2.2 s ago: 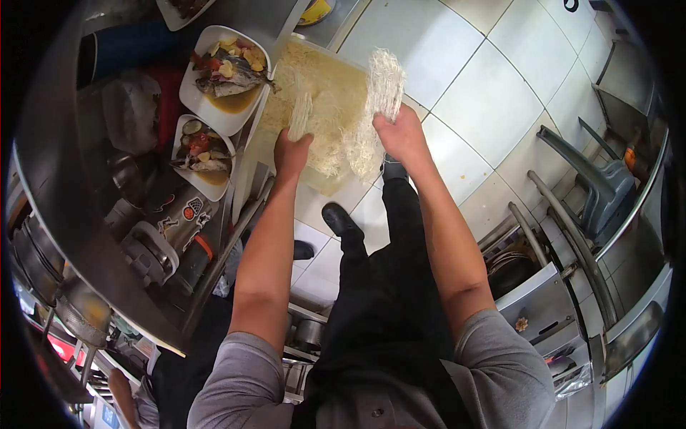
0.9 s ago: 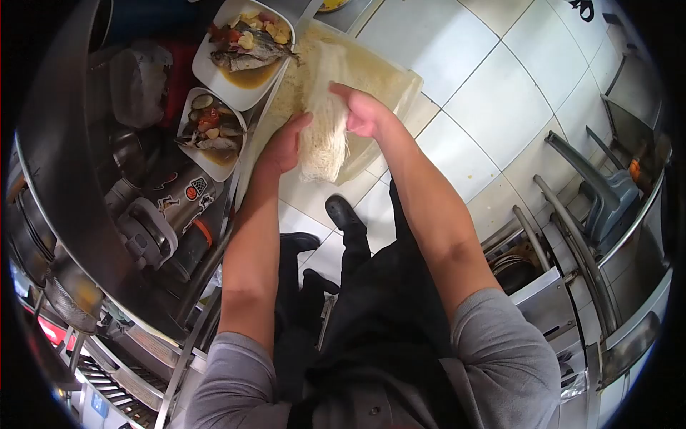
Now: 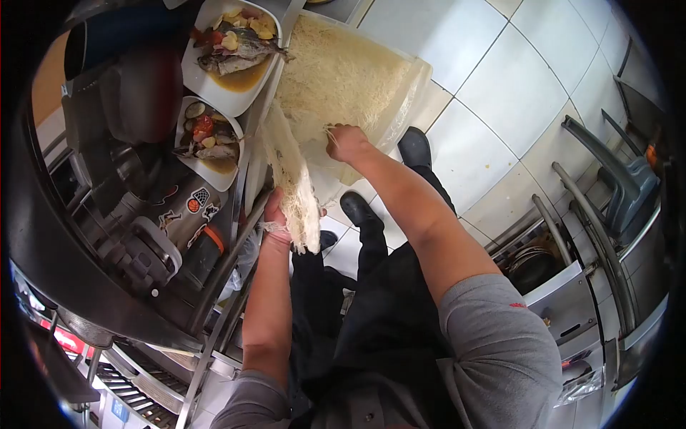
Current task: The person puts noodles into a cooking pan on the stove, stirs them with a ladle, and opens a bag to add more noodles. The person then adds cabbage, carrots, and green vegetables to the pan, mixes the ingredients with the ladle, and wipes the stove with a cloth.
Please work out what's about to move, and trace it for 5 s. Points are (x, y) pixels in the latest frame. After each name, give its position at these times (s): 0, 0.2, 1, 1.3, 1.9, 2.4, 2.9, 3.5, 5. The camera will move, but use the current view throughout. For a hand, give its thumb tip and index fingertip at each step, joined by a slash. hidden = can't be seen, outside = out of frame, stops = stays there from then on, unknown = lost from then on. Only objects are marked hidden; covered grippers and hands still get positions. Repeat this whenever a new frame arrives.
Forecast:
large bundle of dried noodles: (293, 180) (296, 181) (348, 135) (345, 130) (365, 208) hidden hidden (556, 394) (556, 391)
long steel ladle with wooden handle: hidden hidden hidden hidden hidden (487, 393) (487, 393) (487, 393) (544, 382)
left hand: (274, 188)/(303, 178) (277, 190)/(303, 178) (332, 124)/(348, 121) (314, 122)/(344, 118) (327, 254)/(355, 214) unknown
right hand: (331, 143)/(332, 137) (332, 130)/(334, 123) (353, 124)/(349, 119) (355, 124)/(347, 120) (413, 267)/(390, 226) unknown

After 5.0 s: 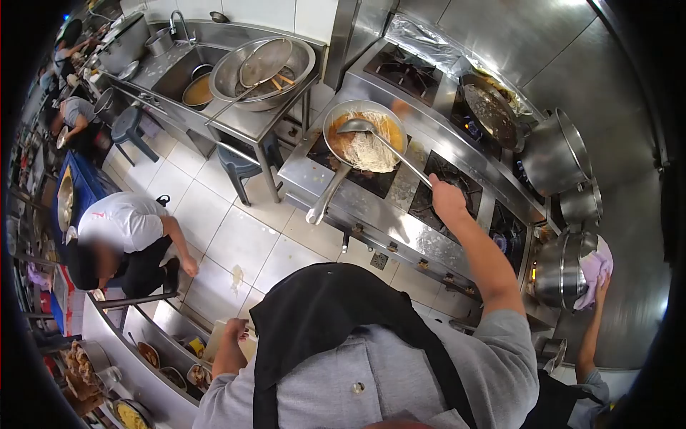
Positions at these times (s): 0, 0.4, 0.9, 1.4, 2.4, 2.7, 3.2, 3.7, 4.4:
long steel ladle with wooden handle: (388, 146) (404, 156) (408, 151) (397, 157) (399, 160) (403, 148) (401, 148) (426, 156) (450, 191)
small clump of dried noodles: (237, 279) (237, 279) (237, 279) (217, 280) (166, 281) (154, 276) (276, 162) (370, 126) (370, 126)
left hand: (248, 321)/(247, 326) (248, 271)/(249, 272) (239, 299)/(238, 301) (171, 283)/(181, 289) (156, 283)/(162, 281) (148, 285)/(148, 279) (266, 167)/(268, 147) (348, 119)/(338, 108) (278, 297)/(274, 296)
right hand: (438, 192)/(436, 183) (449, 205)/(448, 199) (451, 220)/(450, 206) (435, 218)/(435, 207) (434, 220)/(434, 211) (434, 214)/(437, 204) (425, 212)/(430, 206) (438, 222)/(443, 216) (441, 237)/(446, 240)

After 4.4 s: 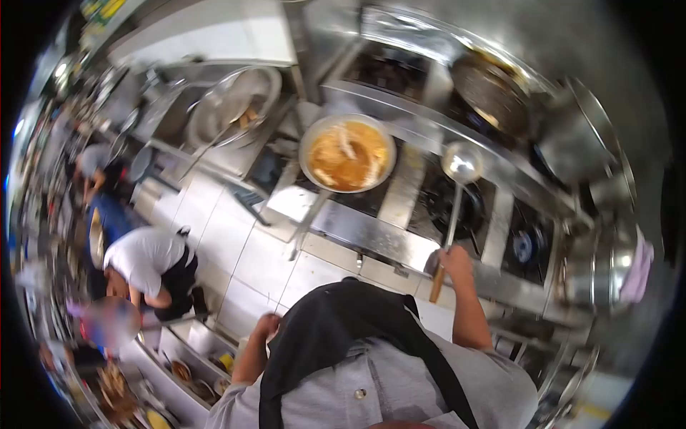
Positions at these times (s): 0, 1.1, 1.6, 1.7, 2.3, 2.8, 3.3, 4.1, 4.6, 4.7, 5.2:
pile of loose broken noodles: hidden (253, 375) (263, 363) (263, 363) (257, 364) (264, 363) (274, 360) (267, 363) (257, 364) (255, 363) (248, 363)
left hand: (283, 320)/(281, 319) (300, 379)/(301, 380) (279, 370)/(278, 372) (278, 369)/(279, 371) (256, 369)/(258, 365) (271, 380)/(271, 385) (266, 388)/(265, 393) (272, 388)/(268, 391) (264, 381)/(265, 383) (264, 380)/(264, 383) (264, 378)/(259, 380)
right hand: (443, 253)/(451, 255) (308, 308)/(313, 305) (304, 342)/(303, 341) (305, 342)/(304, 341) (303, 343)/(302, 342) (300, 338)/(298, 337) (298, 338)/(296, 338) (298, 344)/(297, 343) stops

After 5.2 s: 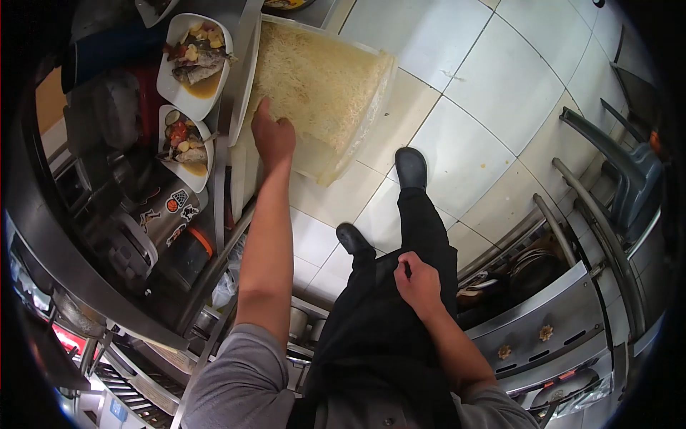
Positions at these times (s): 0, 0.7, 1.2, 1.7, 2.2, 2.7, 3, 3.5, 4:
left hand: (277, 115)/(265, 101) (296, 84)/(308, 74) (297, 110)/(298, 95) (292, 92)/(277, 78) (287, 106)/(286, 104) (280, 104)/(288, 105) (285, 96)/(287, 99) (285, 99)/(288, 93) (296, 91)/(279, 85)

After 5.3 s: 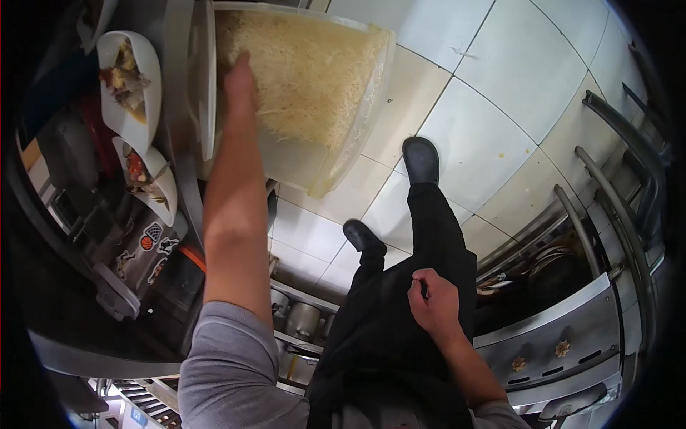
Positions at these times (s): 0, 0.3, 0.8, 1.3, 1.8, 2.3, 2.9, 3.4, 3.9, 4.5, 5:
pile of loose broken noodles: (300, 79) (301, 78) (298, 79) (305, 81) (295, 82) (306, 86) (300, 92) (303, 99) (293, 83) (269, 121) (278, 90)
left hand: (243, 53)/(254, 59) (245, 41)/(238, 53) (279, 48)/(253, 30) (255, 24)/(258, 32) (316, 108)/(296, 79) (300, 47)/(280, 29) (260, 96)/(248, 64) (258, 119)/(258, 100) (296, 300)/(297, 294) (226, 306)/(232, 301) (331, 119)/(338, 100)
right hand: (417, 281)/(417, 279) (414, 281)/(416, 277) (407, 281)/(409, 277) (412, 281)/(413, 277) (407, 284)/(409, 281) (407, 290)/(410, 286) (410, 293)/(413, 289) (404, 291)/(407, 287) (290, 97)/(309, 86) (352, 247)/(358, 234) (348, 134)/(364, 125)

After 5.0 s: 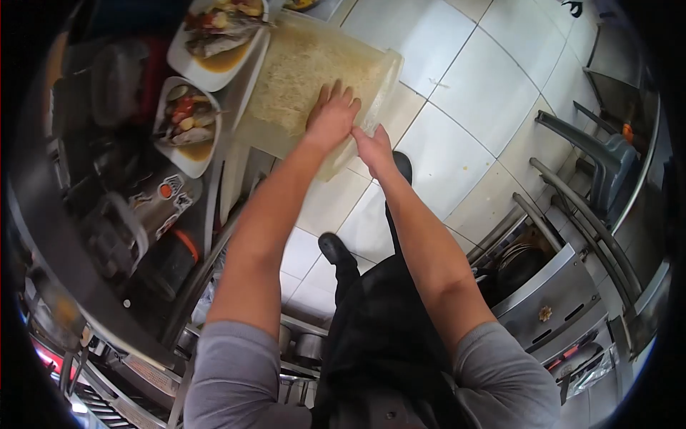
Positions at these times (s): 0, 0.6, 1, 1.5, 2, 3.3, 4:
left hand: (348, 113)/(355, 100) (318, 114)/(326, 99) (311, 64)/(313, 46) (292, 128)/(298, 118) (311, 117)/(314, 101) (318, 112)/(326, 100) (302, 87)/(297, 78)
right hand: (357, 128)/(366, 125) (354, 128)/(356, 120) (356, 128)/(359, 122) (355, 128)/(360, 122) (410, 225)/(413, 218) (403, 278)/(408, 271) (413, 273)/(417, 267)

